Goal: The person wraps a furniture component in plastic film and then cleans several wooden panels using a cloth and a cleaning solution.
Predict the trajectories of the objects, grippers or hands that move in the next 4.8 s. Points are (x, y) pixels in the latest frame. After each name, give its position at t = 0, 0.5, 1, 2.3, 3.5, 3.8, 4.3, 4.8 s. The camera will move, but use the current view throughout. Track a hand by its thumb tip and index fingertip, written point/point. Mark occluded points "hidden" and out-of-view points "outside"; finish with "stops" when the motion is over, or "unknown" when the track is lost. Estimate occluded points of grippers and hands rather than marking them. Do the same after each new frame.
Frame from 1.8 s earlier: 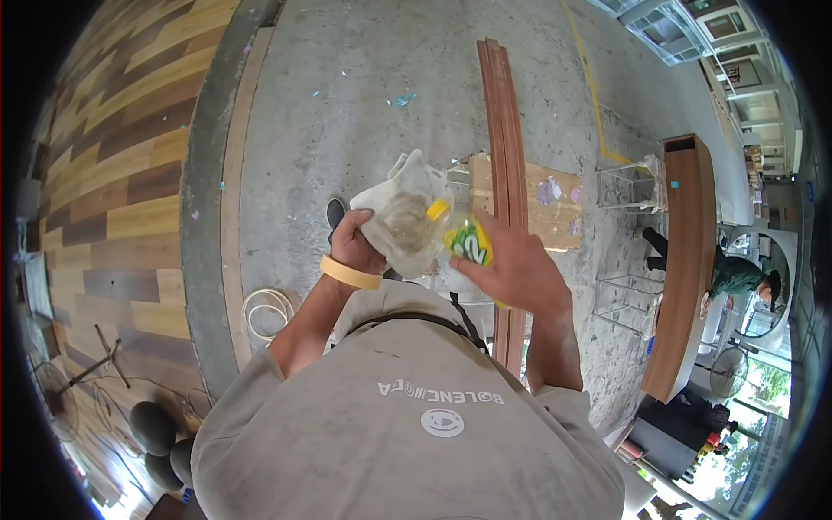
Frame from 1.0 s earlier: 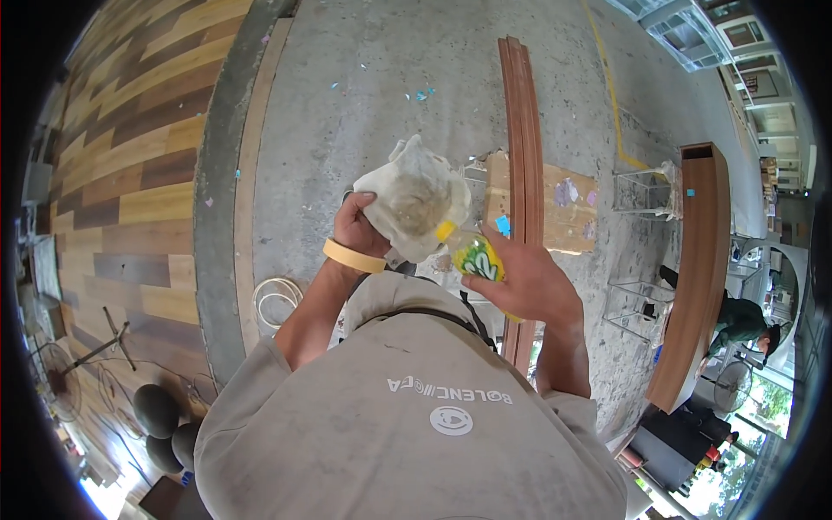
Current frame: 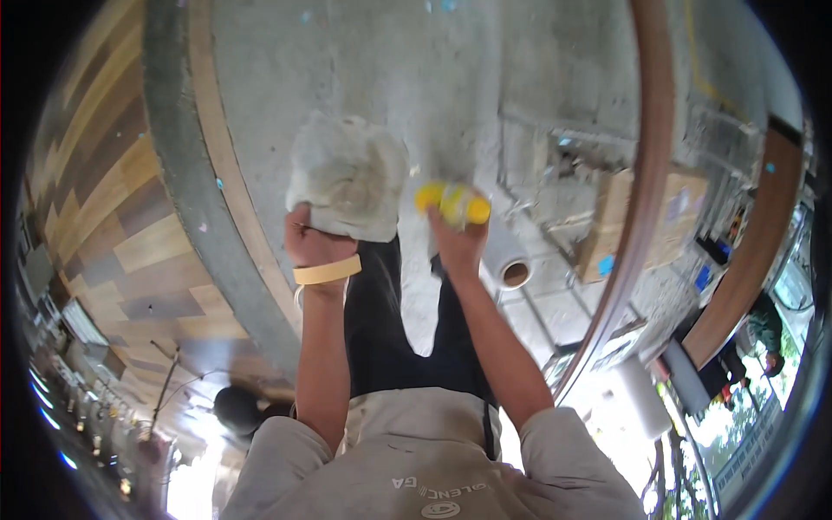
stained white cloth: (347, 178) (377, 211) (372, 205) (477, 367) (635, 436) (646, 472) (635, 477) (648, 417)
plastic bottle with yellow cap and label: (452, 203) (475, 141) hidden (455, 142) stops
long reddish-brown wooden strip: (645, 195) (645, 195) (645, 195) (588, 268) (660, 284) (677, 276) (643, 245) (531, 290)
left hand: (308, 208)/(331, 175) (340, 219)/(359, 204) (344, 203)/(368, 199) (459, 406)/(448, 373) (592, 458)/(651, 435) (611, 489)/(664, 473) (636, 494)/(665, 462) (659, 449)/(659, 401)
right hand: (431, 210)/(466, 189) (452, 131)/(477, 134) (442, 169)/(459, 178) (559, 349)/(573, 345) (589, 437)/(599, 422) (595, 444)/(603, 433) (590, 440)/(604, 422) (570, 457)/(575, 440)

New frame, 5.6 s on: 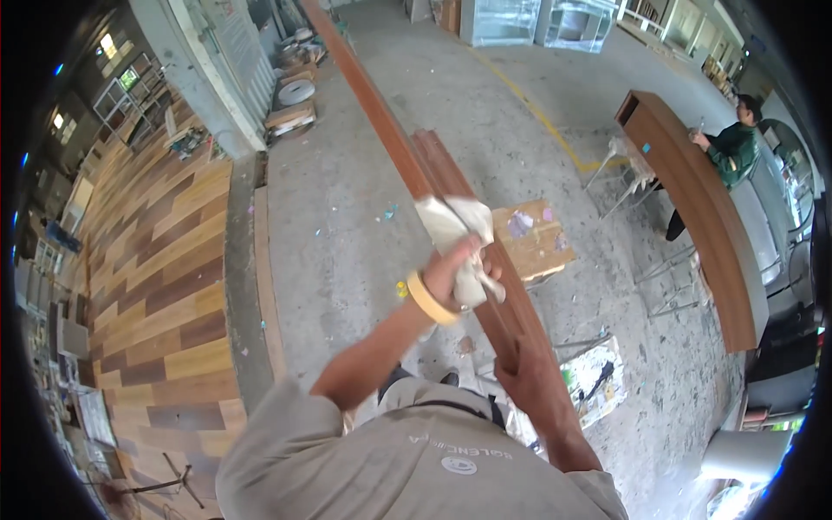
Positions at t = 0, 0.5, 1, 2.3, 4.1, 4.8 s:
stained white cloth: (458, 234) (306, 50) (375, 138) (439, 294) outside (285, 39)
long reddish-brown wooden strip: (449, 227) (400, 218) (432, 254) (425, 239) (363, 194) (364, 226)
left hand: (475, 240)/(479, 225) (310, 35)/(315, 38) (381, 120)/(389, 125) (449, 293)/(455, 278) outside (284, 31)/(298, 32)
right hand: (499, 362)/(516, 358) (547, 450)/(554, 441) (540, 485)/(547, 481) (445, 376)/(460, 376) outside (477, 499)/(485, 496)

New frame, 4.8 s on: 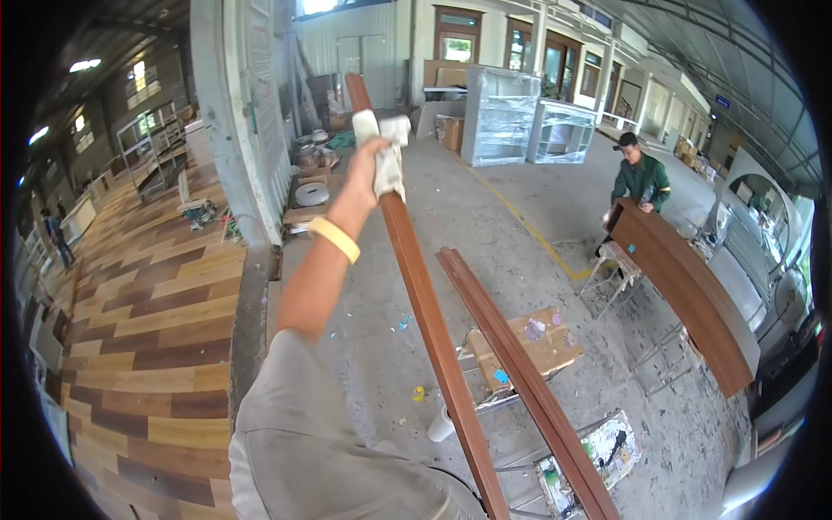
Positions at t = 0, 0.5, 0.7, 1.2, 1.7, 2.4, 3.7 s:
stained white cloth: (385, 149) (412, 157) (411, 149) (428, 208) (415, 187) (436, 232) (526, 388)
long reddish-brown wooden strip: (432, 325) (461, 335) (465, 335) (477, 322) (470, 360) (485, 393) (497, 295)
left hand: (387, 142)/(396, 147) (411, 131)/(423, 144) (400, 110)/(424, 128) (423, 209)/(435, 206) (415, 151)/(426, 162) (426, 185)/(452, 195) (538, 397)/(543, 379)
right hand: outside outside outside outside outside outside (485, 486)/(495, 487)

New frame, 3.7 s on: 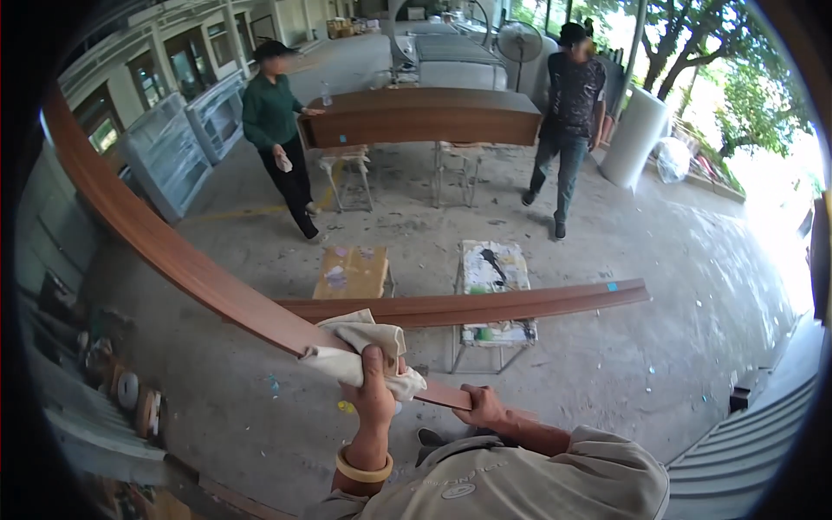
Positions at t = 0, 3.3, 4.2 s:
stained white cloth: (360, 355) (476, 377) (538, 364)
long reddish-brown wooden strip: (266, 318) (546, 366) (578, 330)
left hand: (374, 351)/(363, 332) (460, 381)/(458, 377) (518, 362)/(521, 353)
right hand: (454, 407)/(460, 398) (778, 293)/(776, 296) (751, 300)/(745, 298)

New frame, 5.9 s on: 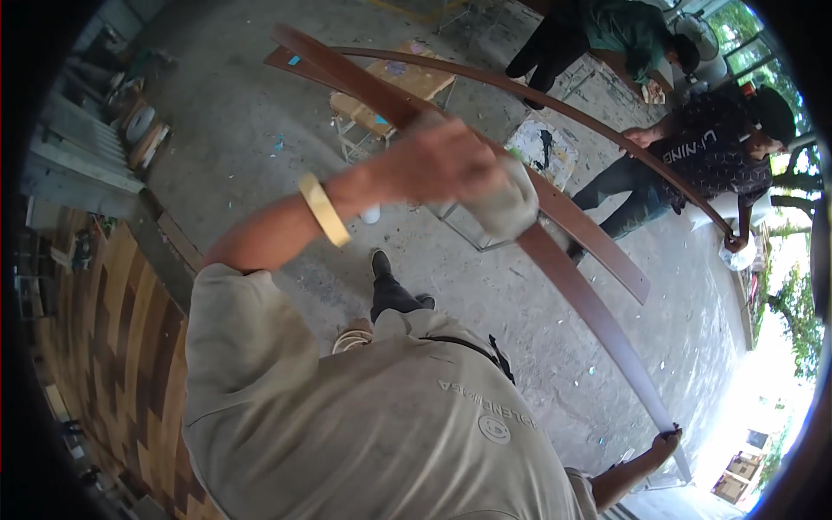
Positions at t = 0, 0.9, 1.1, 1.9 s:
stained white cloth: (497, 201) (377, 88) (479, 166) (406, 129)
long reddish-brown wooden strip: (543, 250) (507, 225) (522, 225) (485, 222)
left hand: (467, 162)/(477, 156) (369, 78)/(385, 64) (450, 140)/(469, 136) (398, 168)/(371, 87)
right hand: (673, 430)/(678, 422) (659, 437)/(656, 434) (661, 418)/(659, 414) (626, 440)/(622, 438)

